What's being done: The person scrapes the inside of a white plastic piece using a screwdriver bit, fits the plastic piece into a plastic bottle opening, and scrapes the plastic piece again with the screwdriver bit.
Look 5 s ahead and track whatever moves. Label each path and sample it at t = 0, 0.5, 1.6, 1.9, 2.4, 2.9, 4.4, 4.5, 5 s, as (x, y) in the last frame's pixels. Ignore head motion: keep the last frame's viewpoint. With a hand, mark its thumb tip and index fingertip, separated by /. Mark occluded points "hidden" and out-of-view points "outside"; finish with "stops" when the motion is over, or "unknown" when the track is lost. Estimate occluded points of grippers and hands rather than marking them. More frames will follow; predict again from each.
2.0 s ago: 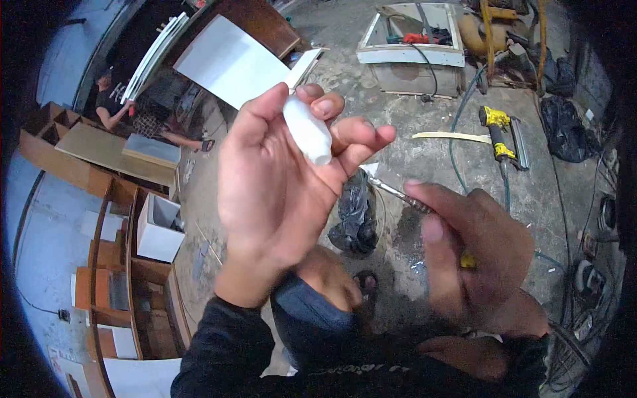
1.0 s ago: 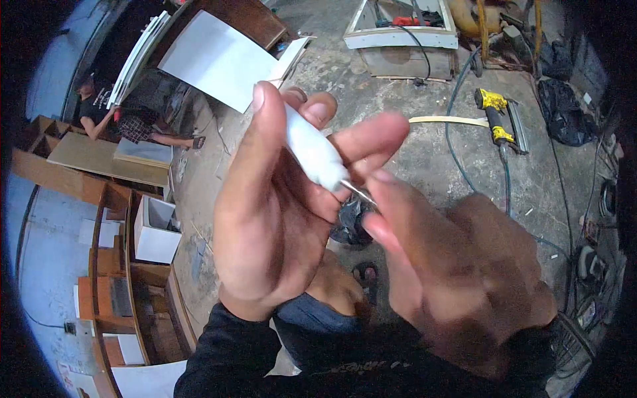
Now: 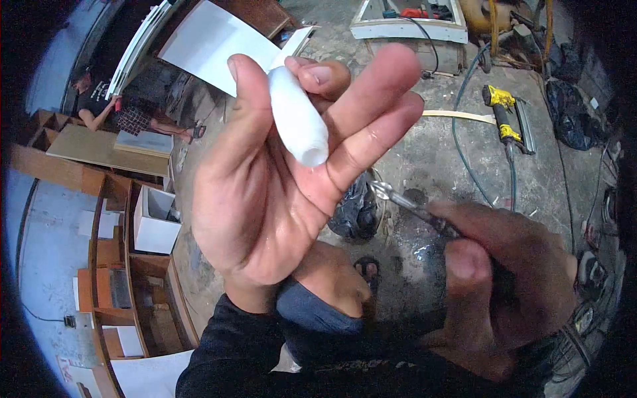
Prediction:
small white plastic bottle: (297, 116) (312, 126) (392, 125) (385, 130) (336, 102) (331, 104) (335, 110) (336, 109) (353, 115)
screwdriver with black and yellow handle: (444, 228) (426, 236) (438, 232) (431, 240) (360, 234) (441, 207) (434, 216) (451, 204) (487, 187)
left hand: (226, 69)/(332, 55) (242, 76)/(335, 61) (455, 132)/(421, 93) (445, 126)/(409, 98) (305, 55)/(342, 46) (294, 58)/(328, 43) (298, 65)/(341, 44) (291, 69)/(340, 45) (305, 71)/(371, 40)
right hand: (453, 249)/(454, 213) (432, 257)/(436, 218) (396, 222)/(399, 213) (389, 226)/(387, 217) (378, 249)/(381, 252) (458, 225)/(442, 190) (452, 234)/(454, 201) (469, 218)/(471, 188) (489, 208)/(494, 168)

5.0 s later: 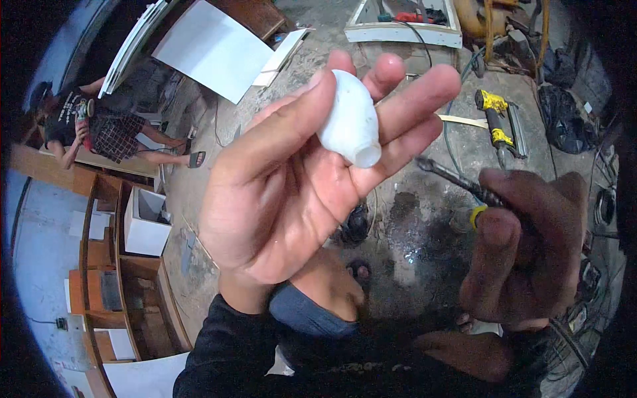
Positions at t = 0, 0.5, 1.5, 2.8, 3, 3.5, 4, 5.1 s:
small white plastic bottle: (350, 119) (371, 111) (290, 110) (394, 125) (404, 98) (404, 119) (402, 117) (251, 128)
screwdriver with black and yellow handle: (486, 195) (440, 174) (417, 187) (445, 170) (453, 166) (446, 236) (447, 246) (415, 213)
left hand: (303, 73)/(372, 43) (322, 84)/(372, 44) (230, 71)/(250, 36) (359, 109)/(387, 46) (498, 174)/(379, 12) (428, 183)/(380, 61) (304, 117)/(389, 83) (205, 81)/(233, 97)
right hand: (488, 216)/(492, 175) (417, 187)/(423, 155) (419, 188)/(425, 210) (437, 242)/(465, 176) (430, 167)/(441, 142) (442, 159)/(403, 185) (407, 198)/(392, 191) (417, 201)/(411, 238)

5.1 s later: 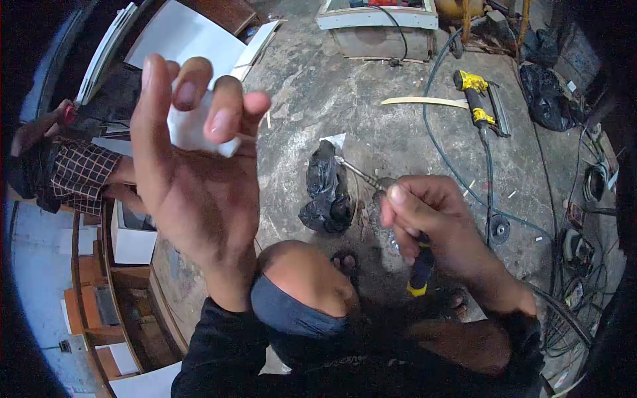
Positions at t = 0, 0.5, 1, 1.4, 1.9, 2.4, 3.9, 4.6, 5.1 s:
small white plastic bottle: (195, 127) (244, 88) (258, 112) (255, 137) (298, 166) (165, 145) (215, 167) (223, 152) (229, 148)
screwdriver with black and yellow handle: (393, 201) (414, 207) (400, 251) (402, 289) (357, 216) (327, 283) (328, 259) (347, 251) (338, 225)
left hand: (144, 85)/(174, 97) (183, 45)/(236, 50) (165, 66)/(252, 65) (147, 82)/(245, 69) (207, 54)/(280, 61) (93, 139)/(155, 88) (97, 127)/(164, 91) (172, 80)/(209, 96) (157, 96)/(205, 94)
right hand: (394, 188)/(391, 227) (438, 244)/(440, 229) (385, 319)/(438, 263) (382, 340)/(448, 292) (344, 226)/(353, 196) (336, 292)/(358, 282) (346, 285)/(374, 271) (346, 279)/(378, 235) (350, 246)/(318, 180)

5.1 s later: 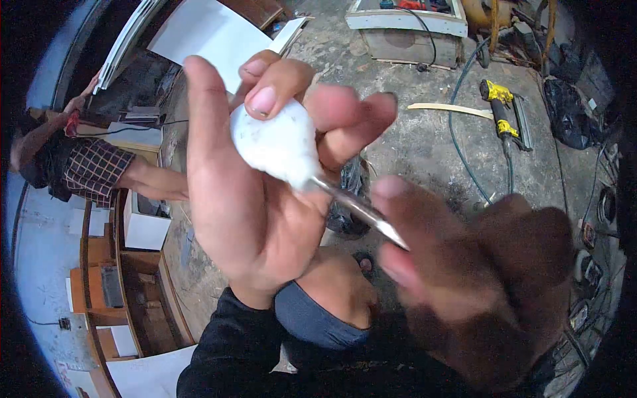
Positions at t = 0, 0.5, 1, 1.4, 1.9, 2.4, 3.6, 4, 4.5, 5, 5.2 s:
small white plastic bottle: (276, 142) (240, 191) (195, 242) (238, 153) (252, 167) (252, 190) (271, 183) (273, 159) (290, 182) (209, 213) (253, 141)
screwdriver with black and yellow handle: (393, 235) (361, 243) (378, 254) (414, 207) (381, 248) (322, 228) (335, 183) (360, 256) (362, 193) (423, 224) (414, 202)
left hand: (195, 77)/(255, 80) (92, 133)/(178, 119) (61, 344)/(99, 209) (184, 83)/(215, 105) (185, 89)/(220, 105) (153, 101)/(209, 121) (182, 79)/(231, 130) (240, 74)/(240, 113) (183, 78)/(248, 115) (81, 189)/(154, 189) (194, 69)/(208, 119)
right hand: (396, 256)/(384, 188) (386, 256)/(377, 235) (395, 268)/(404, 278) (436, 224)/(415, 212) (376, 267)/(393, 220) (343, 266)/(331, 229) (344, 200)/(350, 173) (361, 249)/(378, 252) (353, 221)/(357, 216) (400, 219)/(408, 226) (423, 211)/(427, 223)

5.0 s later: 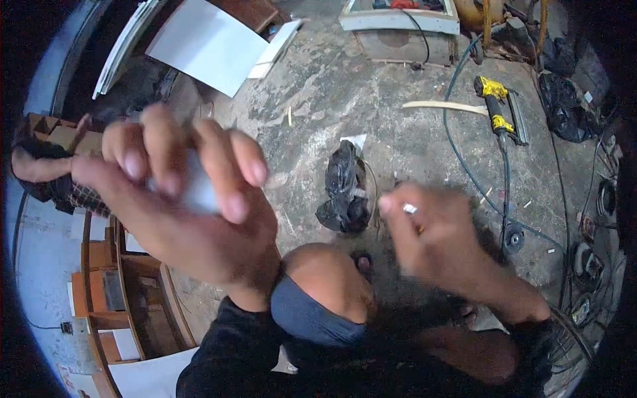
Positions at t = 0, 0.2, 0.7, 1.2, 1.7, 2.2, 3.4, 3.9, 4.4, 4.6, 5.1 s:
small white plastic bottle: (196, 187) (240, 130) (269, 121) (276, 117) (265, 122) (261, 161) (261, 132) (276, 135) (287, 139) (232, 145) (260, 147)
screwdriver with black and yellow handle: (410, 211) (394, 184) (387, 194) (350, 158) (349, 124) hidden (402, 193) (383, 193) (331, 172) (372, 221) (376, 214)
left hand: (88, 163)/(150, 164) (189, 68)/(200, 110) (259, 57)/(242, 82) (216, 59)/(244, 85) (129, 96)/(237, 88) (159, 69)/(234, 122) (232, 64)/(242, 100) (255, 75)/(262, 94) (247, 70)/(260, 111) (206, 88)/(211, 120) (240, 87)/(242, 96)
right hand: (387, 206)/(395, 214) (403, 192)/(410, 206) (368, 208)/(382, 197) (364, 191)/(376, 159) (360, 167)/(353, 135) (332, 207)/(333, 189) (423, 204)/(416, 188) (412, 210)/(419, 179) (360, 201)/(341, 167) (381, 253)/(379, 216) (405, 242)/(413, 193)

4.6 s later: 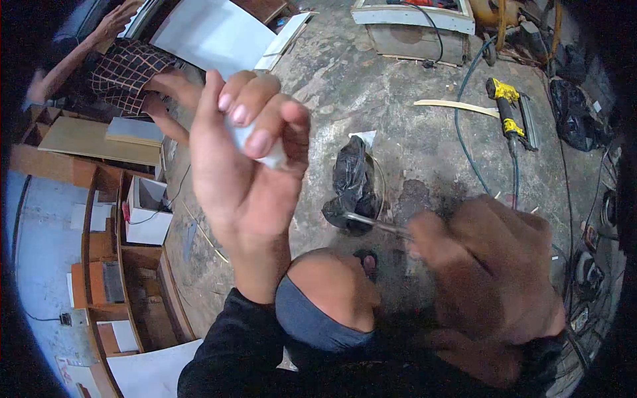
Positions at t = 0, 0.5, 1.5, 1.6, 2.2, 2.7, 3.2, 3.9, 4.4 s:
small white plastic bottle: (249, 139) (284, 143) (244, 149) (233, 150) (274, 148) (268, 158) (287, 236) (267, 161) (277, 162)
screwdriver with black and yellow handle: (406, 232) (420, 228) (362, 226) (372, 256) (408, 229) (393, 261) (400, 255) (410, 246) (356, 236)
left hand: (220, 72)/(225, 109) (261, 72)/(267, 81) (153, 90)/(199, 111) (154, 99)/(199, 120) (244, 75)/(241, 107) (249, 81)/(238, 112) (175, 91)/(221, 190) (247, 83)/(257, 65) (252, 86)/(264, 83)
right hand: (413, 265)/(416, 227) (451, 261)/(459, 206) (385, 254)/(375, 232) (399, 267)/(392, 248) (420, 241)/(442, 232) (382, 269)/(434, 257) (347, 268)/(357, 263) (430, 273)/(424, 238) (374, 259)/(376, 230)

